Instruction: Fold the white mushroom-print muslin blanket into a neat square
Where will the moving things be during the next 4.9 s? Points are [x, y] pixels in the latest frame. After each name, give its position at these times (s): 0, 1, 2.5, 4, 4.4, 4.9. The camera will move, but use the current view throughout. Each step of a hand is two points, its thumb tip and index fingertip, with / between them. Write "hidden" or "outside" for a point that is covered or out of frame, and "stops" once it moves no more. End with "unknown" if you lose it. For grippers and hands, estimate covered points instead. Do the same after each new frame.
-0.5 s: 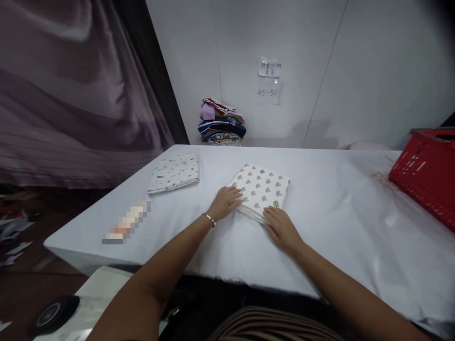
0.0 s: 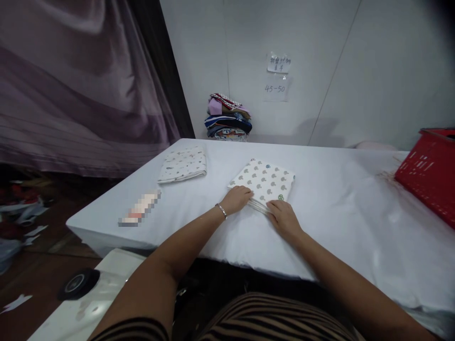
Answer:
white mushroom-print muslin blanket: [263, 184] [262, 185] [265, 185] [278, 195] [273, 198] [280, 197]
left hand: [249, 198]/[255, 197] [253, 202]/[254, 202] [252, 187]/[244, 178] [260, 198]/[258, 185] [255, 207]/[254, 195] [249, 192]/[248, 191]
right hand: [269, 212]/[264, 205] [269, 208]/[264, 205] [269, 220]/[260, 211] [299, 190]/[304, 191] [287, 207]/[286, 194] [258, 222]/[256, 206]

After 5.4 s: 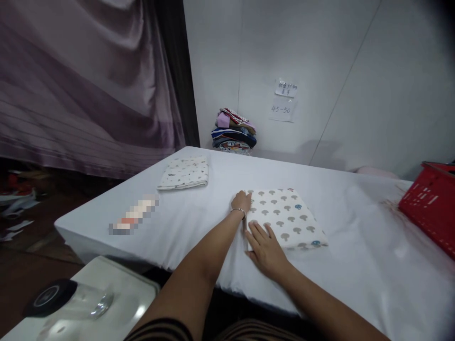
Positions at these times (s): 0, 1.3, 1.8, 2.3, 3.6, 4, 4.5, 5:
left hand: [250, 194]/[246, 196] [265, 209]/[261, 200] [256, 215]/[247, 204] [253, 211]/[246, 196] [241, 233]/[253, 222] [250, 234]/[254, 222] [265, 229]/[261, 214] [259, 221]/[255, 210]
right hand: [247, 250]/[244, 231] [297, 227]/[295, 217] [311, 220]/[314, 217] unknown

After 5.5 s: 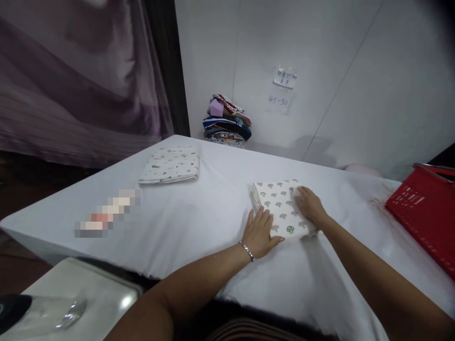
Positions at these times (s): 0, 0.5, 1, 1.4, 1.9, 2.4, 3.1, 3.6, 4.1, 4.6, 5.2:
left hand: [285, 238]/[276, 217] [255, 200]/[257, 199] [257, 200]/[257, 203] [259, 200]/[257, 203] [258, 197]/[257, 204] [257, 197]/[256, 203] [254, 196]/[252, 200] [257, 200]/[255, 204] [256, 201]/[253, 204] stops
right hand: [296, 198]/[296, 189] [271, 203]/[269, 203] [264, 208]/[265, 208] [265, 208]/[264, 207] [267, 209]/[265, 208] [267, 210]/[264, 210] [268, 207]/[267, 211] [263, 212]/[265, 211] [268, 209]/[268, 212] [265, 210]/[264, 211] [268, 221]/[266, 216]

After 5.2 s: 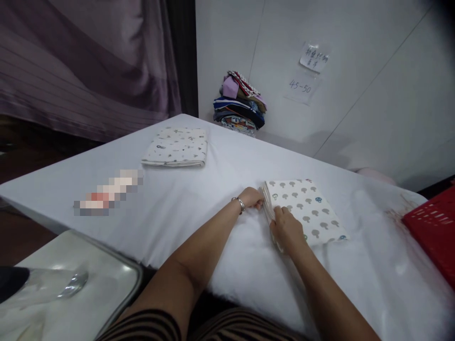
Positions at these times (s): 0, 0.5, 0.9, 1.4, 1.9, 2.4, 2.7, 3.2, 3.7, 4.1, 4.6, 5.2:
white mushroom-print muslin blanket: [300, 213] [320, 229] [323, 232] stops
left hand: [264, 200]/[262, 202] [273, 203]/[270, 205] [289, 229]/[285, 232] [296, 239]/[292, 243] [299, 250]/[296, 254] [293, 235]/[291, 239] [294, 238]/[293, 242] [288, 226]/[287, 231] [289, 193]/[287, 190] [289, 190]/[292, 186] [288, 189]/[289, 184] [300, 204]/[303, 197]
right hand: [276, 221]/[275, 216] [353, 276]/[342, 266] [326, 261]/[321, 252] [310, 252]/[306, 250] [302, 259]/[303, 248] [307, 261]/[303, 254] [303, 236]/[305, 238] [303, 224]/[302, 225] [295, 229]/[292, 213] [293, 229]/[291, 213] [292, 229]/[291, 213] [289, 267]/[288, 244]

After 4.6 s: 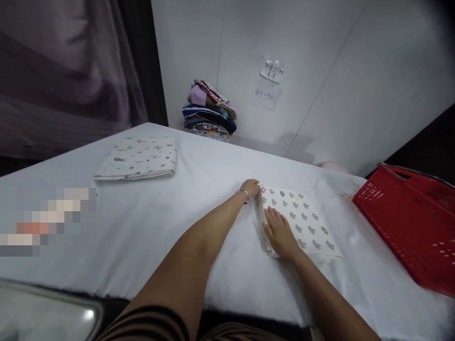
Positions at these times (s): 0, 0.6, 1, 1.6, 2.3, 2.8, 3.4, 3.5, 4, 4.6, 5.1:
white mushroom-print muslin blanket: [295, 222] [293, 222] [293, 222] [276, 213] [277, 215] [277, 213] [276, 213] [274, 214] [274, 220] stops
left hand: [260, 187]/[261, 183] [271, 200]/[274, 193] [275, 206]/[262, 192] [259, 195]/[256, 182] [278, 241]/[281, 240] [291, 255]/[295, 247] [280, 245]/[291, 244] [274, 246]/[284, 246] [248, 233]/[257, 230] [243, 216]/[248, 217] [242, 221]/[246, 221]
right hand: [265, 224]/[264, 210] [264, 261]/[262, 240] [335, 236]/[334, 229] [303, 242]/[300, 236] [306, 248]/[307, 253] [307, 249]/[308, 255] [301, 234]/[302, 227] [298, 241]/[303, 232] [299, 234]/[297, 227] [275, 247]/[269, 245] [275, 252]/[268, 246]

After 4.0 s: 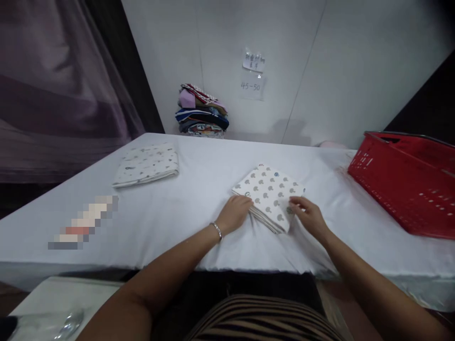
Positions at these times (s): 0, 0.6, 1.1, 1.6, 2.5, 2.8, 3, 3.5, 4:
left hand: [248, 210]/[256, 206] [242, 197]/[247, 198] [242, 202]/[246, 202] [240, 200]/[243, 201] [244, 204]/[246, 205] [257, 202]/[257, 199] [266, 202]/[260, 189] [263, 204]/[258, 189] [273, 228]/[273, 203]
right hand: [292, 204]/[291, 199] [272, 217]/[268, 218] [273, 221]/[267, 218] [274, 223]/[267, 219] [273, 223]/[264, 215] [269, 223]/[262, 218] [271, 229]/[265, 228] [270, 198]/[272, 190] [284, 182]/[288, 176]

